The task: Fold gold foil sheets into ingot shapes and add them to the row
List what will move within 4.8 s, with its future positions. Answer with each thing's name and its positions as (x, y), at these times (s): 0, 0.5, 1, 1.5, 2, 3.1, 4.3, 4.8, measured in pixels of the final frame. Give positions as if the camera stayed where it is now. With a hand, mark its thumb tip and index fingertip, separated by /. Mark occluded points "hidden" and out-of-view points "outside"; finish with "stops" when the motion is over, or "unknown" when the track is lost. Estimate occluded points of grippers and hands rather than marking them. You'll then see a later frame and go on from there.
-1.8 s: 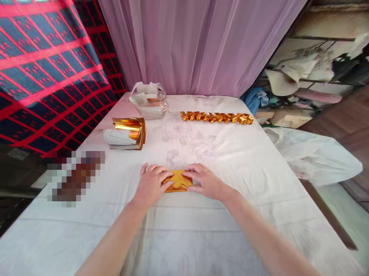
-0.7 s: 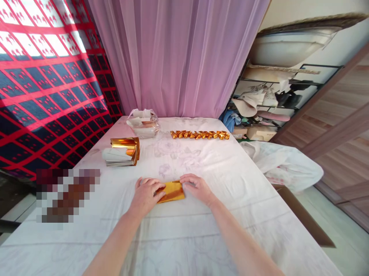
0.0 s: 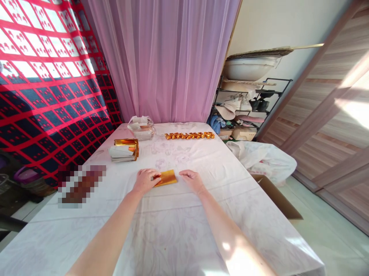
folded gold foil sheet: (165, 179) (164, 179) (164, 180) (166, 181) (166, 181) (167, 181) (167, 180) (172, 174)
left hand: (159, 177)/(160, 176) (158, 178)/(159, 176) (158, 180)/(159, 178) (159, 180)/(161, 178) (159, 180)/(161, 178) (160, 180)/(163, 180) (161, 179)/(163, 181) (168, 179)/(169, 179)
right hand: (182, 176)/(178, 176) (174, 169)/(170, 168) (174, 171)/(169, 168) (171, 175)/(170, 174) (171, 176)/(170, 173) (173, 175)/(169, 173) (172, 174)/(170, 171) (180, 169)/(179, 170)

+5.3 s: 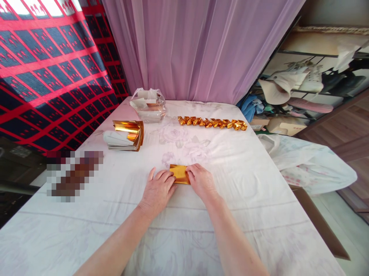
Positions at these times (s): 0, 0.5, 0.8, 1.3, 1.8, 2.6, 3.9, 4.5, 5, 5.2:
left hand: (174, 184)/(176, 181) (174, 184)/(177, 180) (173, 186)/(176, 178) (174, 190)/(177, 181) (181, 203)/(181, 183) (180, 204)/(179, 184) (167, 189)/(166, 185) (174, 188)/(177, 186) stops
right hand: (190, 171)/(185, 172) (187, 180)/(185, 181) (185, 181)/(185, 180) (185, 181)/(186, 181) (191, 182)/(187, 182) (192, 182)/(188, 183) (191, 181)/(187, 183) (180, 181)/(186, 183) (188, 183)/(187, 183) (193, 183)/(188, 184)

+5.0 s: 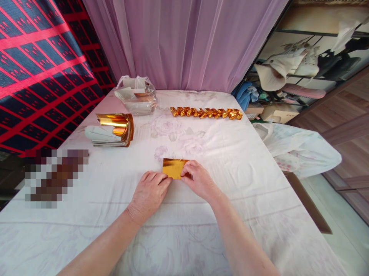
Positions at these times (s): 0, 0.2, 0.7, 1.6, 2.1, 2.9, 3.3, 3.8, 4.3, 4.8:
left hand: (167, 184)/(172, 180) (168, 184)/(172, 180) (166, 186)/(177, 179) (164, 184)/(170, 182) (163, 183)/(168, 181) (161, 181)/(166, 181) (159, 181)/(163, 181) (172, 190)/(174, 179) (170, 188)/(172, 180) (167, 186)/(170, 181)
right hand: (183, 177)/(182, 178) (188, 177)/(183, 178) (196, 179)/(184, 179) (188, 176)/(183, 178) (179, 175)/(182, 178) (187, 177)/(182, 178) (196, 178)/(184, 180) (180, 177)/(182, 176) (188, 177)/(182, 178) (193, 178)/(184, 180)

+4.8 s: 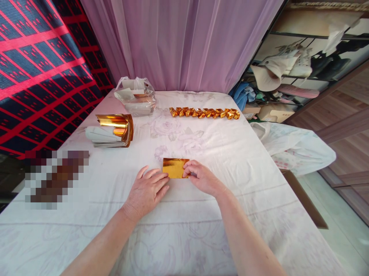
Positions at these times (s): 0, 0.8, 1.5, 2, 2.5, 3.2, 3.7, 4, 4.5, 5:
left hand: (167, 185)/(170, 180) (168, 186)/(172, 180) (171, 185)/(174, 180) (169, 186)/(173, 180) (166, 185)/(170, 181) (159, 180)/(160, 180) (164, 178)/(166, 175) (164, 176)/(167, 176) (163, 174)/(164, 177) (165, 176)/(163, 179)
right hand: (193, 177)/(184, 179) (180, 176)/(181, 176) (183, 176)/(181, 176) (179, 175)/(181, 175) (187, 175)/(183, 176) (193, 178)/(184, 178) (188, 179)/(182, 176) (187, 179)/(182, 175) (183, 177)/(179, 176) (187, 174)/(185, 178)

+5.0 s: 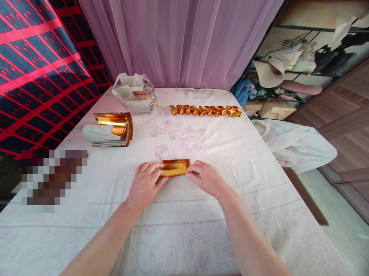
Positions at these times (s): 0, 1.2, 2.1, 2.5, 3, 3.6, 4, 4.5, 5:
left hand: (166, 176)/(164, 178) (166, 175)/(171, 168) (182, 193)/(182, 178) stops
right hand: (188, 173)/(186, 177) (189, 171)/(190, 175) (189, 170)/(190, 174) (189, 170)/(190, 174) (189, 170)/(190, 173) stops

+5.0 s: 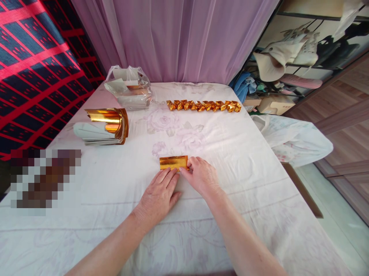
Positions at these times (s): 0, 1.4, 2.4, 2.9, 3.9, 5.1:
left hand: (181, 191)/(179, 175) (180, 190)/(179, 175) (182, 192)/(178, 173) (175, 192)/(173, 173) (163, 189)/(162, 174) (168, 188)/(168, 173)
right hand: (182, 168)/(188, 168) (187, 164)/(183, 165) (186, 167)/(183, 168) (186, 167)/(183, 169) (187, 167)/(183, 169) (173, 169)/(176, 172)

